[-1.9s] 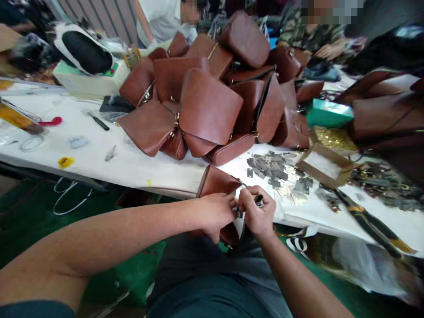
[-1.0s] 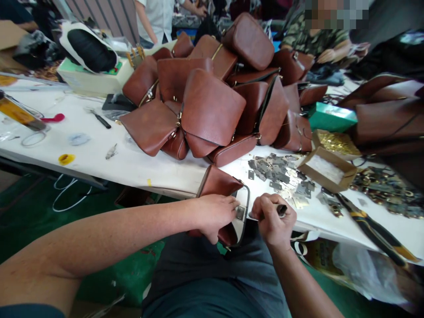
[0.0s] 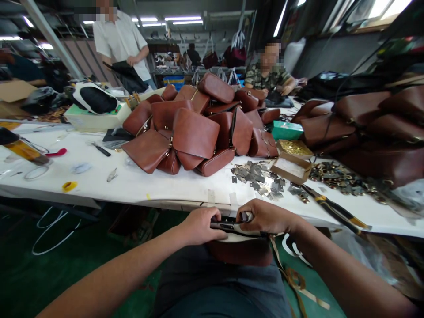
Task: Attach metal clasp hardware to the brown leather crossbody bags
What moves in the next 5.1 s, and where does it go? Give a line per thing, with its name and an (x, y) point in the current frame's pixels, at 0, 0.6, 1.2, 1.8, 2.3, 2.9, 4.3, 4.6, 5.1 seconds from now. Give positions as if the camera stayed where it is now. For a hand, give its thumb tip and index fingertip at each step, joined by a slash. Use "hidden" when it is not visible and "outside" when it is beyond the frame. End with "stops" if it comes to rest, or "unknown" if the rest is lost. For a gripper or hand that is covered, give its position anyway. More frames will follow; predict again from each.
brown leather bag: (238, 246) (236, 237) (237, 227) (241, 231) (238, 231) (238, 231) (227, 252) (228, 249) (228, 243)
wooden-handled tool: (244, 217) (246, 195) (244, 198) (243, 200) (245, 197) (246, 200) (242, 186) stops
left hand: (224, 233)/(219, 222) (224, 217)/(219, 215) (221, 208)/(213, 211) (222, 211)/(221, 209) (232, 218)/(220, 208) (232, 219)/(220, 208) (224, 244)/(231, 232) (224, 237)/(233, 227) (221, 228)/(234, 222)
right hand: (244, 229)/(242, 227) (232, 185)/(234, 192) (239, 178)/(239, 186) (235, 184)/(236, 192) (234, 184)/(234, 191) (225, 190)/(227, 196) (296, 224)/(292, 225) (295, 223)/(290, 226) (293, 223)/(294, 227)

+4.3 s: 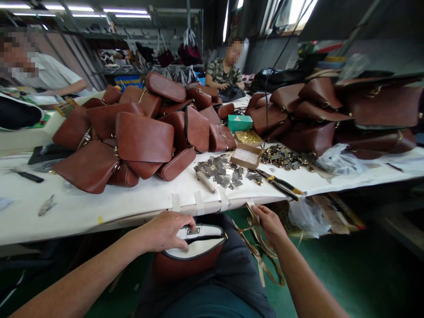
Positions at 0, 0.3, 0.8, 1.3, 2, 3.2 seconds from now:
brown leather bag: (189, 254) (190, 251) (191, 245) (183, 248) (177, 254) (175, 258)
white tape strip: (257, 228) (257, 232) (255, 229) (247, 233) (238, 238) (245, 239)
left hand: (185, 248)/(192, 232) (185, 240)/(194, 227) (182, 232)/(195, 222) (177, 235)/(190, 222) (184, 241)/(189, 218) (187, 231)/(184, 233)
right hand: (251, 207)/(250, 208) (250, 206)/(248, 209) (249, 207)/(251, 209) (194, 225)/(198, 230) (191, 225)/(195, 229) (192, 232)/(195, 238)

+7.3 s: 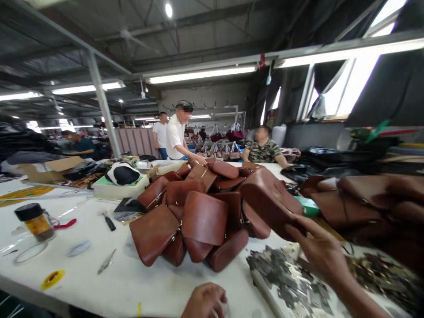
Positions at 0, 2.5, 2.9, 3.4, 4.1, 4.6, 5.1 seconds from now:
brown leather bag: (270, 203) (221, 289) stops
left hand: (222, 286)/(225, 297) outside outside/(260, 315) outside/(249, 313) outside/(250, 311) outside/(248, 315) outside
right hand: (292, 227)/(290, 214) outside outside outside/(265, 314) outside outside outside

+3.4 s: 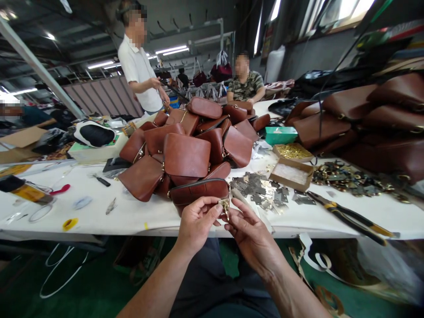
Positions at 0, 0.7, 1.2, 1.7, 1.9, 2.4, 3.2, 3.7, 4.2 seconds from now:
gold metal clasp: (225, 208) (228, 205) (227, 209) (227, 212) (219, 213) (203, 196) (200, 191) stops
left hand: (223, 206)/(220, 203) (225, 204)/(222, 202) (222, 206)/(220, 205) (217, 219)/(224, 217) (212, 221)/(212, 212) (185, 191)/(188, 182) (186, 191)/(187, 192) (188, 191)/(192, 187) (189, 188)/(195, 188)
right hand: (233, 215)/(233, 201) (239, 205)/(232, 207) (233, 219)/(231, 219) (226, 219)/(226, 219) (223, 217)/(223, 219) (203, 198)/(205, 202) (201, 193)/(201, 197) stops

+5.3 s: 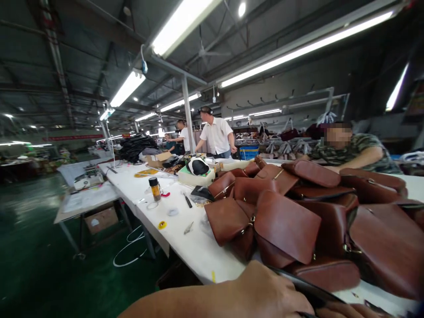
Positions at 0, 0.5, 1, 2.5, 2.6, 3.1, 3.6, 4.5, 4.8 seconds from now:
brown leather bag: (318, 300) outside outside outside outside outside outside outside outside

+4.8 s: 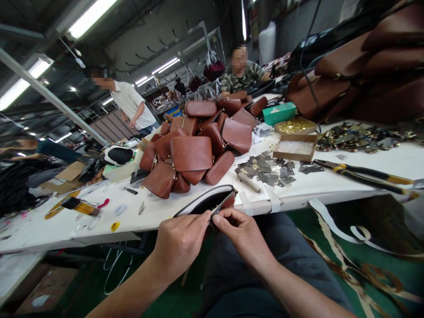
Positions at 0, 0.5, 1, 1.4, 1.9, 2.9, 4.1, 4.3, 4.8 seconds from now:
brown leather bag: (207, 208) (211, 220) (233, 256) (229, 252) (219, 225) (212, 223) stops
metal backing plate: hidden hidden hidden hidden hidden hidden (271, 181) (228, 206) (226, 210)
left hand: (205, 223)/(212, 213) (216, 240)/(217, 233) (240, 241)/(240, 242) (229, 254)/(230, 251) (237, 223)/(236, 222) (223, 221)/(226, 213) (218, 227)/(226, 212) (218, 227)/(224, 212) (217, 225)/(224, 209)
right hand: (214, 217)/(216, 223) (219, 225)/(224, 234) (255, 229)/(261, 239) (235, 228)/(240, 236) (243, 209)/(242, 213) (232, 209)/(234, 212) (269, 178)/(274, 181) (225, 201)/(228, 205) (223, 205)/(224, 209)

